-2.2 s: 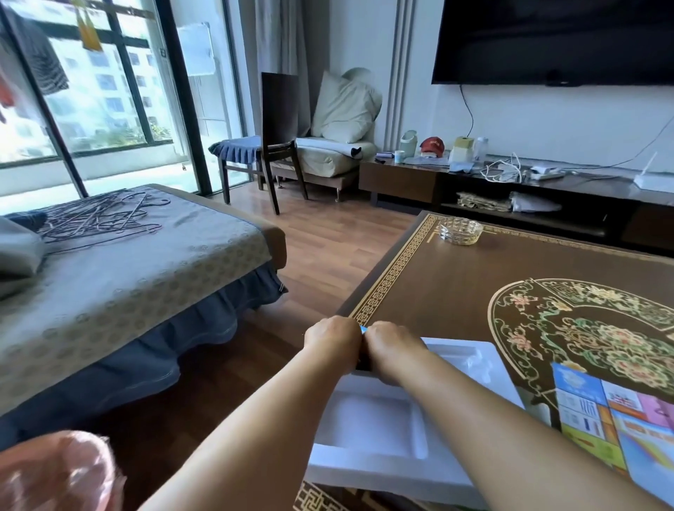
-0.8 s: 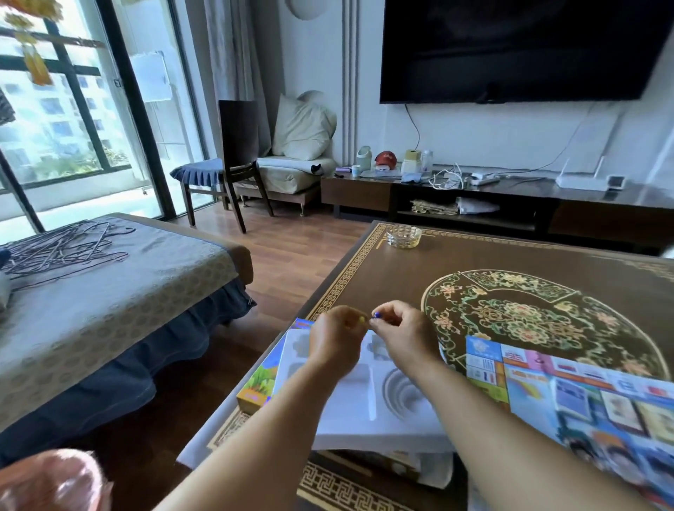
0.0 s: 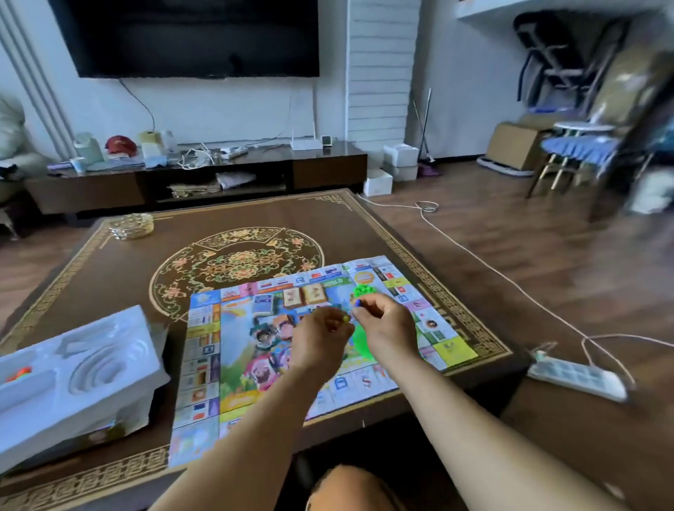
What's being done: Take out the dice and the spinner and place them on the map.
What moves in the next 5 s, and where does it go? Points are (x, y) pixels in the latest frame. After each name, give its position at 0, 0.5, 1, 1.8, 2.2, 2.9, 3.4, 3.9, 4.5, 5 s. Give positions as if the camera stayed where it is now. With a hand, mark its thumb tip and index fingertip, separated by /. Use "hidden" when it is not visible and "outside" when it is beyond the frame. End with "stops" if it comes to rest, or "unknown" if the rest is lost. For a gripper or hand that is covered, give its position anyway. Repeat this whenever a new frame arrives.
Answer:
blue game pawn: (358, 303) (463, 328) (454, 338) stops
yellow game pawn: (347, 317) (444, 332) (445, 336) (446, 343) stops
round green spinner: (361, 339) (361, 339) (361, 339) (361, 339) (385, 341) (381, 335) (376, 334) stops
left hand: (349, 324)/(347, 320) (445, 335)/(444, 331) (445, 339)/(444, 333) (424, 330)/(420, 311) (397, 359)/(367, 323) (388, 344)/(359, 310) (266, 292)/(275, 296) (38, 348)/(55, 350) outside unknown
right hand: (352, 307)/(351, 303) (459, 329)/(455, 325) (456, 337)/(451, 330) (469, 325)/(452, 308) (411, 331)/(399, 320) (398, 318)/(388, 308) (304, 286)/(307, 301) (94, 339)/(95, 341) (23, 357)/(4, 361) (29, 372)/(22, 379)

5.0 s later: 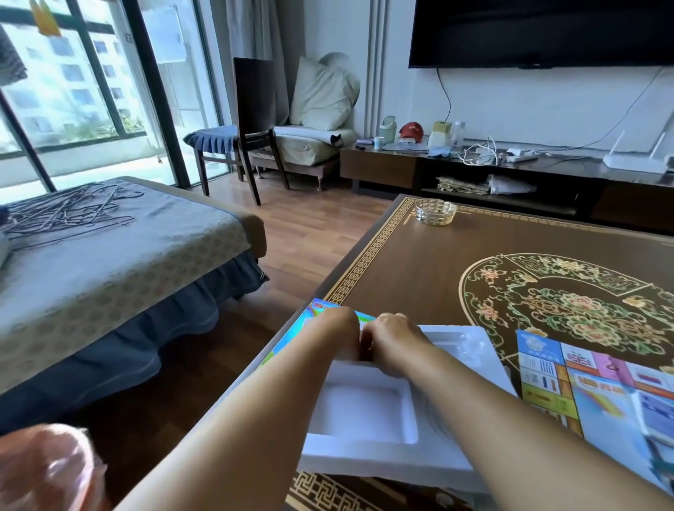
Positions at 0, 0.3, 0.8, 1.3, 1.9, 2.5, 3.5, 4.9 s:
orange-red game pawn: hidden hidden hidden (369, 329) (453, 313) outside outside hidden
green game pawn: hidden hidden hidden hidden (418, 312) outside hidden hidden
right hand: (372, 346)/(360, 345) (371, 345)/(366, 340) (363, 342)/(369, 320) (372, 325)/(373, 330) (447, 315)/(438, 309) outside outside unknown

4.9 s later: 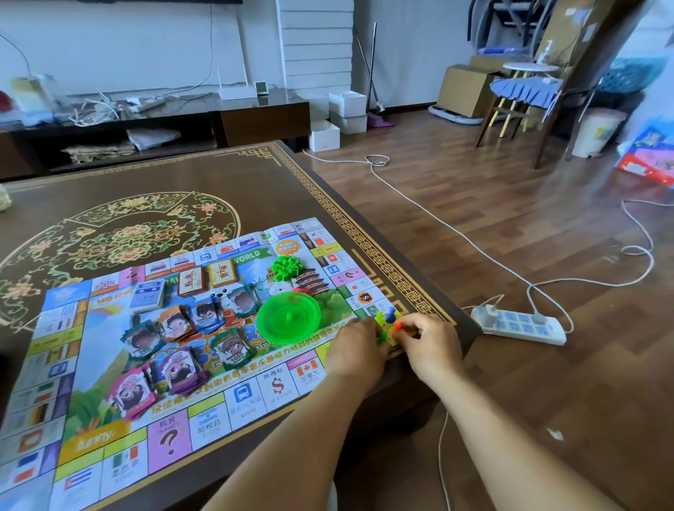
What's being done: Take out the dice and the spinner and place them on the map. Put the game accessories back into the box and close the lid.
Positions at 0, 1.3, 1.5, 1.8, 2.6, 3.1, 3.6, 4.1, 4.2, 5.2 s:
round green spinner: (289, 317) (290, 313) (290, 314) (293, 317) (303, 323) (306, 312) stops
left hand: (386, 336)/(376, 326) (314, 329)/(311, 301) (305, 340)/(300, 301) (291, 347)/(299, 314) (272, 325)/(274, 303) (30, 366)/(62, 358) outside outside outside outside
right hand: (393, 330)/(393, 320) (383, 307)/(367, 291) (351, 318)/(334, 293) (316, 334)/(314, 300) (303, 303)/(303, 294) (104, 312)/(106, 340) outside outside outside outside

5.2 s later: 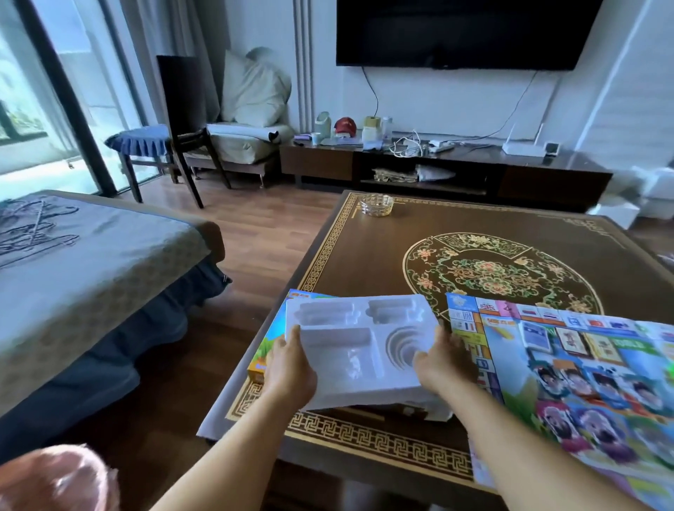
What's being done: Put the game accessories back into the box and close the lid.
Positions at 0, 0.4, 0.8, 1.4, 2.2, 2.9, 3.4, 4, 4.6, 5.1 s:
white plastic tray: (366, 348) (405, 354) (451, 391) (470, 332) (473, 358) (462, 409) (421, 464) (369, 496) (379, 496) (390, 485)
colorful cardboard game box: (272, 342) (272, 342) (272, 342) (339, 344) (353, 311) (356, 307) (369, 317) (367, 328) (369, 328) (369, 320)
left hand: (302, 359)/(297, 321) (316, 320)/(340, 288) (362, 327)/(372, 300) (384, 334)/(364, 317) (401, 358)/(389, 333) (354, 390)/(359, 354) (327, 374)/(323, 339) (294, 403)/(304, 357) (325, 399)/(321, 370) (313, 379)/(318, 367)
right hand: (420, 349)/(439, 325) (426, 296)/(441, 271) (452, 310)/(461, 328) (524, 295)/(520, 297) (516, 318)/(508, 320) (506, 367)/(503, 364) (464, 409)/(454, 383) (424, 447)/(419, 394) (439, 468)/(424, 425) (442, 446)/(430, 408)

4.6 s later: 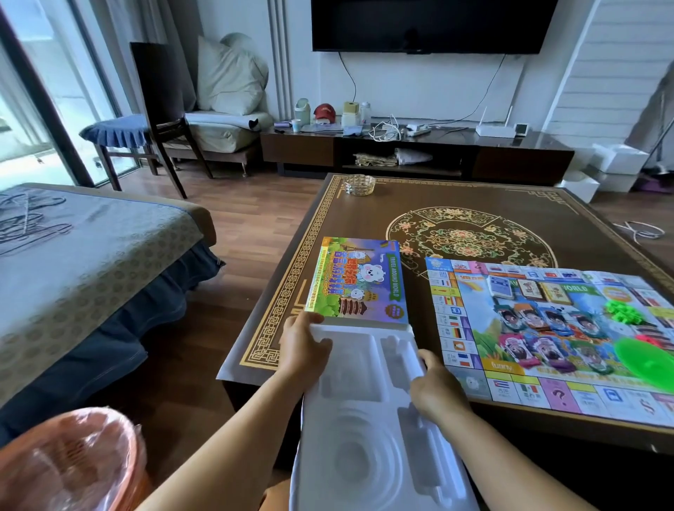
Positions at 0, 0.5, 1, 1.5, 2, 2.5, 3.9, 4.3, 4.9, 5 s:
white plastic tray: (374, 413) (382, 403) (381, 395) (382, 389) (381, 377) (385, 371) (366, 336) (370, 302) (391, 163) (386, 142)
colorful cardboard game box: (359, 281) (358, 278) (358, 274) (356, 271) (346, 267) (345, 266) (349, 262) (356, 248) (381, 263) (383, 264)
left hand: (326, 339)/(321, 318) (313, 327)/(317, 318) (324, 309)/(314, 295) (313, 311)/(313, 294) (306, 308)/(314, 299) (308, 292)/(315, 290) (329, 300)/(312, 285) (317, 253)/(322, 270) (324, 240)/(332, 227) (327, 217)/(331, 219)
right hand: (420, 381)/(408, 353) (422, 365)/(412, 340) (418, 356)/(410, 329) (421, 349)/(415, 320) (415, 336)/(409, 307) (417, 326)/(403, 306) (395, 292)/(391, 299) (423, 263)/(427, 272) (436, 241)/(437, 226) (444, 224)/(443, 216)

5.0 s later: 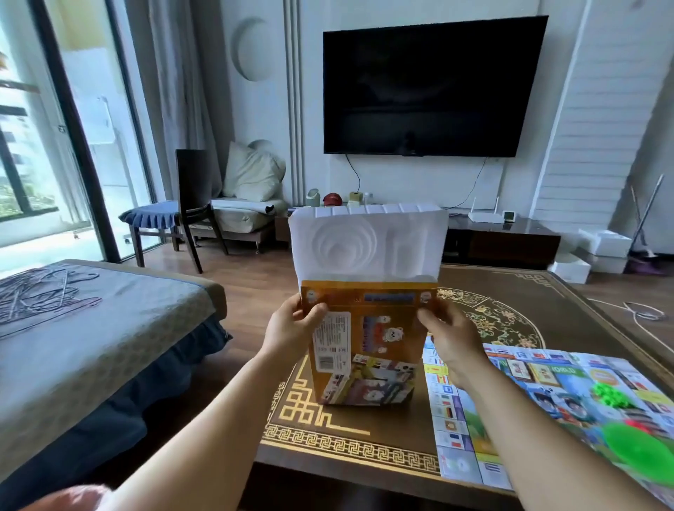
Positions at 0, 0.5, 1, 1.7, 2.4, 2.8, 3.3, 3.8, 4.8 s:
colorful cardboard game box: (368, 342) (371, 350) (369, 346) (366, 338) (365, 340) (364, 342) (368, 326) (373, 310) (398, 292)
left hand: (323, 303)/(327, 304) (332, 285)/(314, 275) (331, 283)/(318, 263) (330, 282)/(319, 262) (332, 276)/(330, 278) (329, 275)/(332, 280) (374, 341)/(356, 323) (367, 362)/(358, 322) (369, 303)/(362, 293)
right hand: (417, 310)/(417, 303) (419, 287)/(439, 268) (416, 274)/(420, 261) (407, 279)/(413, 263) (405, 271)/(403, 277) (410, 275)/(405, 268) (358, 304)/(402, 313) (438, 305)/(442, 300) (438, 303)/(443, 296)

